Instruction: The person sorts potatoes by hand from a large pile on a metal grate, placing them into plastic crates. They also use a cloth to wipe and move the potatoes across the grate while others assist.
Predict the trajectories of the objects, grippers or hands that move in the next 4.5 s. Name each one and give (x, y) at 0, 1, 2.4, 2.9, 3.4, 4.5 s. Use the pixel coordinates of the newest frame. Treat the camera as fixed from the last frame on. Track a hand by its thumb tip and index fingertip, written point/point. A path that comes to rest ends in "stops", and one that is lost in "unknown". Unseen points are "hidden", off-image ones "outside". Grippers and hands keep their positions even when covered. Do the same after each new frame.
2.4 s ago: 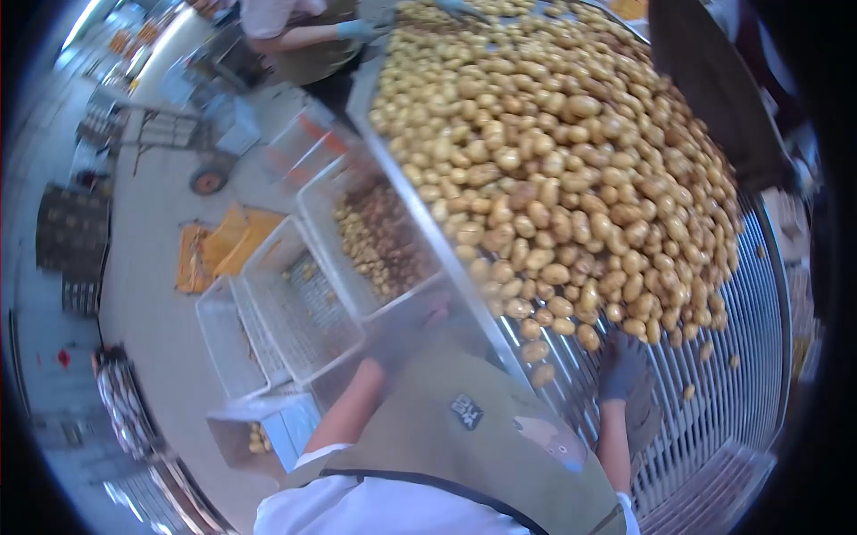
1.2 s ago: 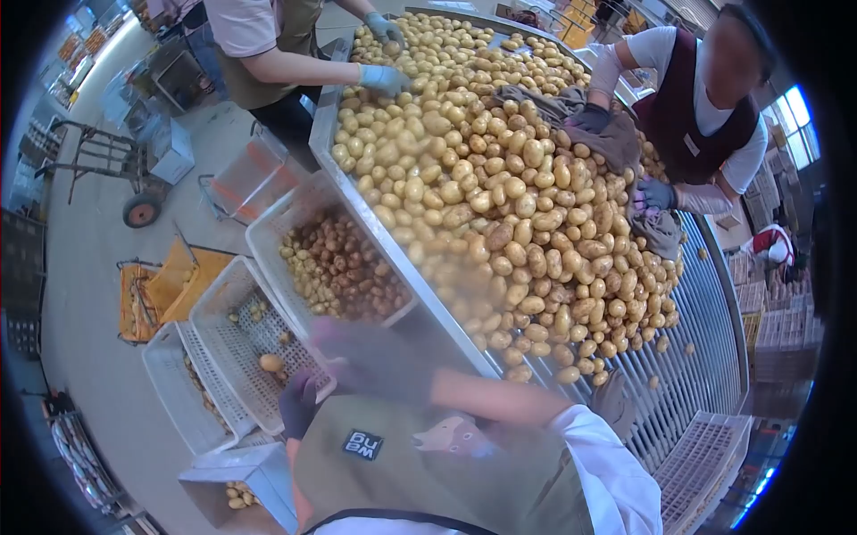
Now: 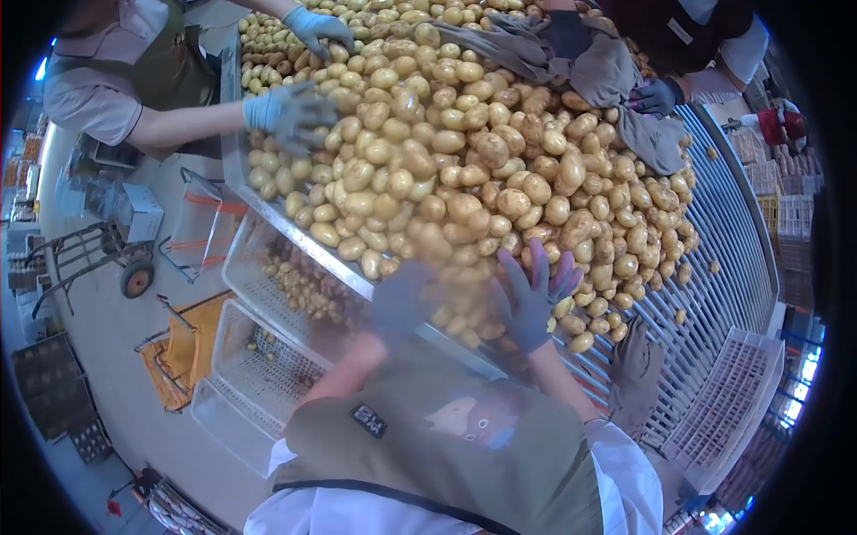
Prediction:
grey-brown wiping cloth: (635, 379) (635, 379) (635, 379) hidden hidden (659, 389)
handful of oblong potatoes: hidden (346, 291) (348, 317) (271, 417) (248, 438) hidden
left hand: (440, 295)/(433, 279) (349, 297)/(352, 259) (319, 330)/(348, 285) (261, 417)/(260, 402) (234, 435)/(240, 429) (426, 295)/(434, 269)
right hand: (499, 282)/(504, 259) (395, 216)/(392, 209) (392, 308)/(378, 267) (403, 309)/(400, 278) (419, 296)/(417, 266) (692, 403)/(706, 388)

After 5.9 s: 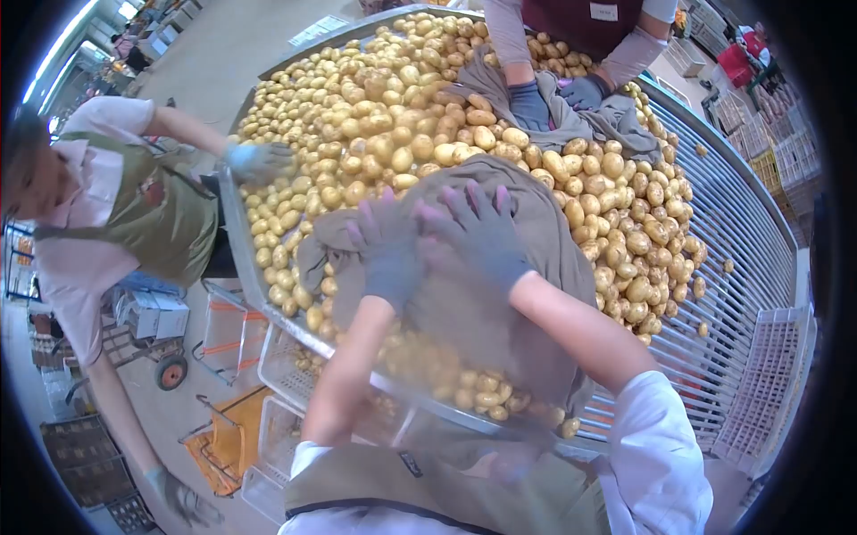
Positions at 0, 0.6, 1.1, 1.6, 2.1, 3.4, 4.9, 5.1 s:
grey-brown wiping cloth: (469, 281) (416, 243) (426, 249) (354, 272) (450, 322) (545, 398) (563, 302) (582, 276)
left hand: (418, 235)/(402, 203) (418, 226)/(402, 186) (410, 259)/(385, 229) (212, 229)/(221, 205) (429, 371)/(418, 343) (483, 405)/(495, 366) (561, 311)/(573, 277) (578, 273)/(586, 238)
right hand: (438, 241)/(434, 198) (434, 221)/(436, 182) (477, 193)/(478, 162) outside (507, 362)/(497, 325) (645, 449)/(677, 412) (576, 322)/(582, 290) (589, 269)/(596, 237)

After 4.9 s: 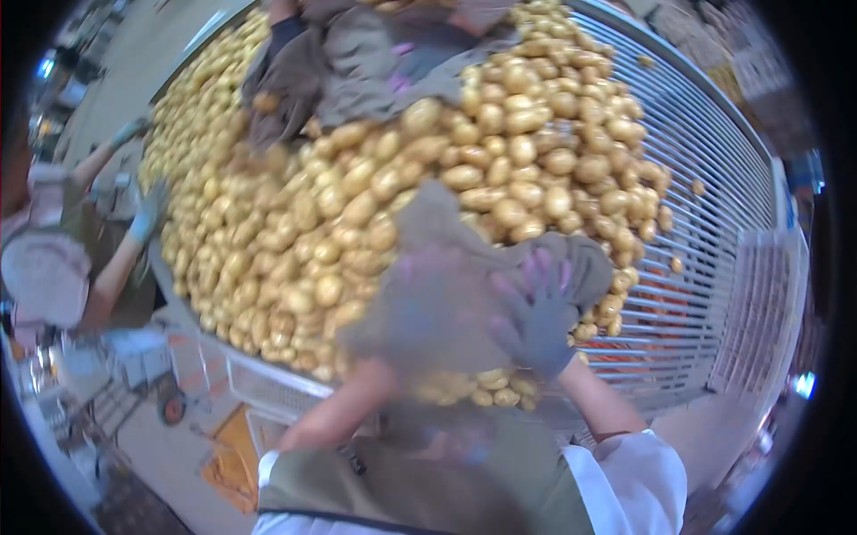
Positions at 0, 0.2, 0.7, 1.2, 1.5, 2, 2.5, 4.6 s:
grey-brown wiping cloth: (462, 288) (483, 249) (457, 264) (520, 320) (453, 500) (252, 463) (296, 297) (238, 354)
left hand: (474, 289)/(483, 245) (487, 239)/(488, 194) (465, 258)/(466, 215) (305, 302)/(269, 274) (361, 284)/(325, 244) (233, 458)/(223, 430) (278, 282)/(233, 263) (278, 366)/(290, 325)
right hand: (500, 296)/(499, 257) (503, 230)/(505, 188) (509, 207)/(526, 159) (737, 340)/(743, 273) unknown

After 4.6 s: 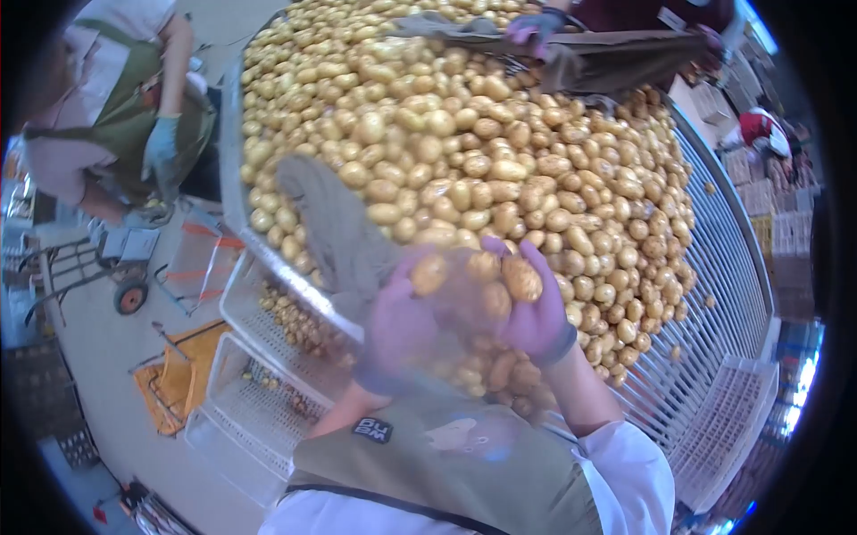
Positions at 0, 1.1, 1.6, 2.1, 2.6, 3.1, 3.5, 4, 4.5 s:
grey-brown wiping cloth: (351, 254) (380, 263) (390, 263) (374, 263) stops
small handful of potatoes: hidden hidden (433, 197) (413, 209) (427, 206) (289, 316) (291, 431) hidden hidden
left hand: (403, 283)/(426, 251) (331, 259)/(324, 224) (359, 276)/(337, 241) (444, 313)/(443, 286) (404, 203)/(409, 181) (273, 318)/(286, 290) (277, 431)/(279, 420) (239, 486)/(240, 475) (264, 333)/(261, 313)
right hand: (508, 272)/(477, 255) (457, 288)/(457, 261) (435, 216)/(441, 189) (416, 236)/(430, 214) (434, 199)/(424, 201) (340, 386)/(321, 346) (365, 379)/(351, 345) (386, 353)/(380, 318) (405, 278)/(420, 232)

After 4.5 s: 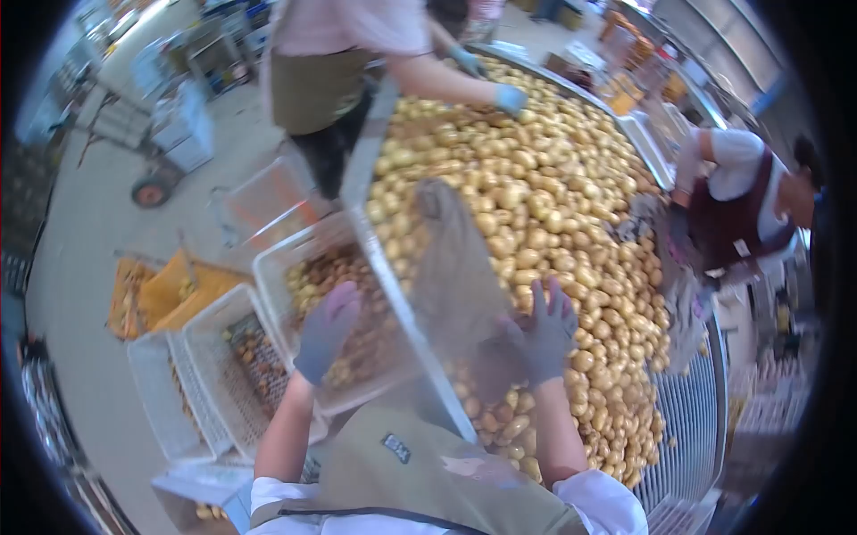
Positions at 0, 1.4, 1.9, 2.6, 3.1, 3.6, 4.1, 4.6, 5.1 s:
grey-brown wiping cloth: (462, 294) (499, 257) (497, 266) (483, 268) (492, 271) (502, 262) (506, 265) (503, 262) (488, 262)
left hand: (350, 306)/(346, 288) (505, 209)/(509, 200) (476, 161)/(473, 159) (342, 269)/(330, 240) (488, 251)/(473, 213) (490, 261)/(481, 231) (304, 281)/(298, 275) (302, 285)/(296, 280) (279, 309)/(266, 296)
right hand: (508, 318)/(532, 290) (559, 266)/(565, 250) (560, 274)/(568, 265) (558, 270)/(566, 263) (513, 234)/(519, 207) (528, 243)/(524, 228) (532, 240)/(532, 225) (528, 240)/(528, 226) (538, 248)/(538, 246)

